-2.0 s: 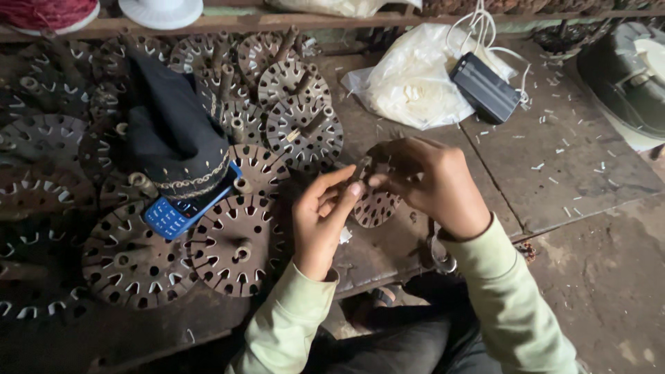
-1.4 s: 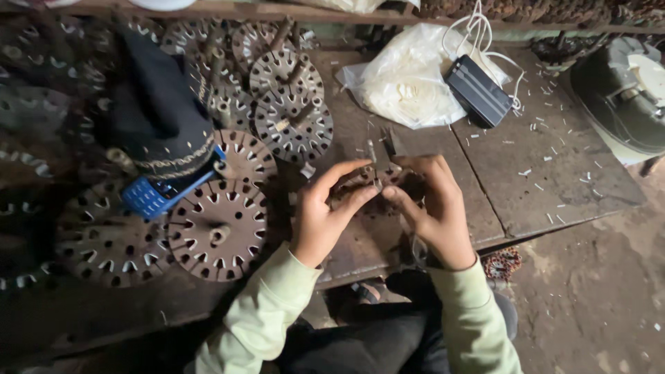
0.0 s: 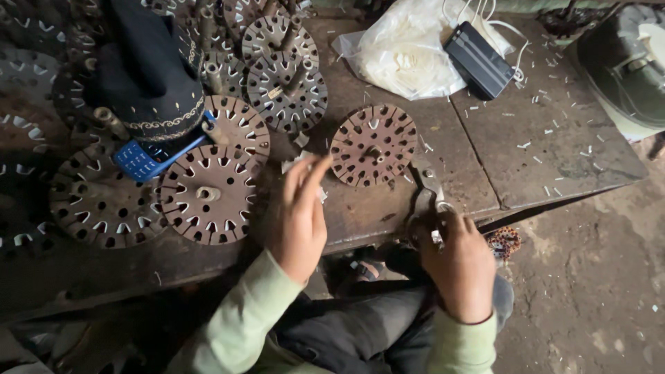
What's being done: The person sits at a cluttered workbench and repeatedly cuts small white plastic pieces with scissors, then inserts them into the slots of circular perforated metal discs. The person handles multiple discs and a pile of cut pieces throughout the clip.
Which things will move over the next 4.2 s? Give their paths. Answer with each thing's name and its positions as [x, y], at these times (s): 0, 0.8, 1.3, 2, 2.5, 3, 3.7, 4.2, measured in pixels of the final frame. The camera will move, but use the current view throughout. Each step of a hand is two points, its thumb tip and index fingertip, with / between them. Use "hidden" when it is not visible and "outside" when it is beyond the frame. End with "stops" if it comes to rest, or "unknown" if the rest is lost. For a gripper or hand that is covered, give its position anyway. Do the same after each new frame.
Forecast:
large metal scissors: [429, 190] [353, 278] [347, 284] [353, 280] [356, 279] [358, 283] [450, 189] [437, 164]
small white plastic piece: hidden [326, 201] [346, 217] [358, 225] [365, 229] [364, 224] [360, 205] [358, 203]
left hand: [314, 191]/[325, 156] [320, 201]/[319, 196] [341, 221]/[345, 210] [350, 231]/[354, 219] [357, 241]/[358, 229] [361, 233]/[361, 225] [361, 211]/[368, 203] [357, 215]/[357, 207]
right hand: [422, 229]/[444, 213] [344, 324]/[339, 301] [324, 317]/[333, 295] [325, 294]/[337, 293] [332, 294]/[338, 279] [341, 299]/[346, 296] [456, 219]/[472, 196] [368, 230]/[374, 206]

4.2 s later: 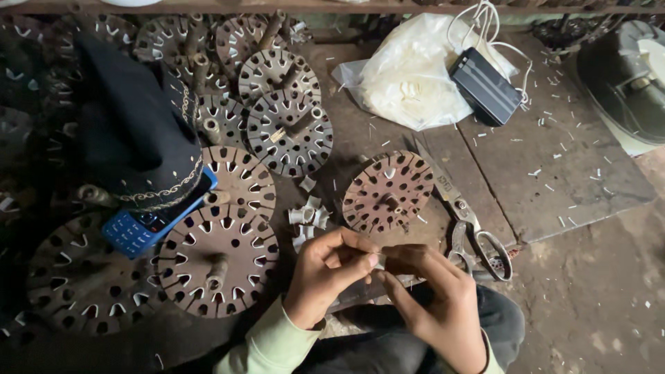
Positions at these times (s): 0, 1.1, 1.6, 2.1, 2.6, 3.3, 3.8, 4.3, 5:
rusty slotted metal disc with shaft: [388, 192] [380, 191] [386, 195] [338, 181] stops
large metal scissors: [460, 207] [460, 207] [460, 207] [460, 207] [471, 247] [427, 307] [428, 309] [432, 320] [362, 308]
small white plastic piece: [378, 263] hidden [390, 172] [356, 170] stops
small white plastic piece: hidden hidden hidden hidden hidden hidden hidden [318, 212] [339, 210]
left hand: [371, 262]/[370, 252] [358, 232]/[339, 193] [365, 235]/[345, 190] [343, 222]/[327, 188] [317, 229]/[316, 192] [331, 211]/[327, 184] [325, 211]/[326, 196] [314, 224]/[322, 208] [334, 201]/[344, 197]
right hand: [386, 281]/[391, 255] [381, 194]/[380, 181] [377, 186]/[399, 140] [455, 209]/[477, 193] [443, 292]/[458, 282] [395, 319]/[394, 321] [401, 318]/[399, 327] [409, 326]/[401, 329] [330, 336]/[337, 322]

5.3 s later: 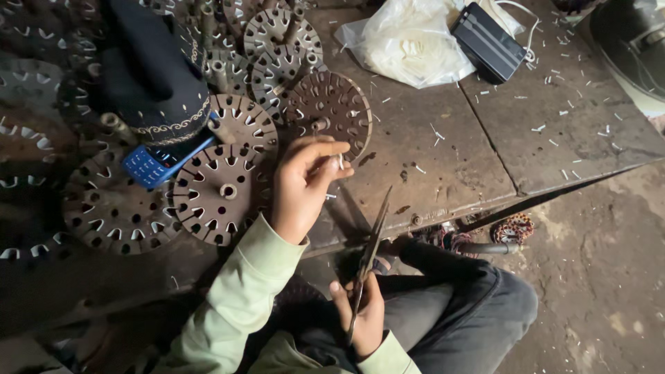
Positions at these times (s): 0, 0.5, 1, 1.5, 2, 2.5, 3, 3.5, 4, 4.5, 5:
large metal scissors: [364, 268] [372, 269] [373, 271] [373, 275] [375, 272] [375, 270] [384, 262] [451, 185] [433, 160] stops
small white plastic piece: [340, 161] [375, 199] [394, 215] [395, 217] [393, 222] [394, 223] [396, 228] [394, 217] [380, 204] [389, 223] hidden
left hand: [335, 158]/[344, 147] [372, 205]/[375, 192] [385, 219]/[387, 208] [387, 223]/[390, 216] [386, 223]/[391, 214] [389, 227]/[393, 218] [394, 232]/[397, 221] [389, 218]/[393, 210] [371, 205]/[371, 196] [379, 217]/[389, 208] [368, 177]/[361, 148]
right hand: [334, 286]/[347, 285] [343, 278]/[354, 282] [349, 289]/[353, 279] [353, 290]/[355, 282] [347, 280]/[358, 264] [345, 281]/[361, 265] [358, 274]/[364, 263] [453, 229]/[471, 215] [385, 221]/[391, 196] [395, 227]/[400, 218] [400, 185]/[409, 178]

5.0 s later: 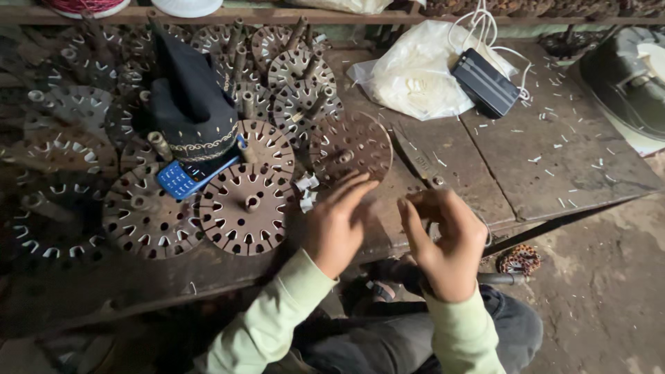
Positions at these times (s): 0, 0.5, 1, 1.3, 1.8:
rusty slotted metal disc with shaft: [350, 152] [375, 161] [379, 163] [378, 163] [399, 174]
left hand: [375, 198]/[369, 171] [366, 158]/[367, 120] [377, 156]/[365, 126] [374, 143]/[356, 128] [397, 163]/[383, 148]
right hand: [405, 204]/[413, 199] [392, 139]/[398, 138] [393, 148]/[415, 120] [385, 141]/[392, 127] [410, 155]/[420, 139]

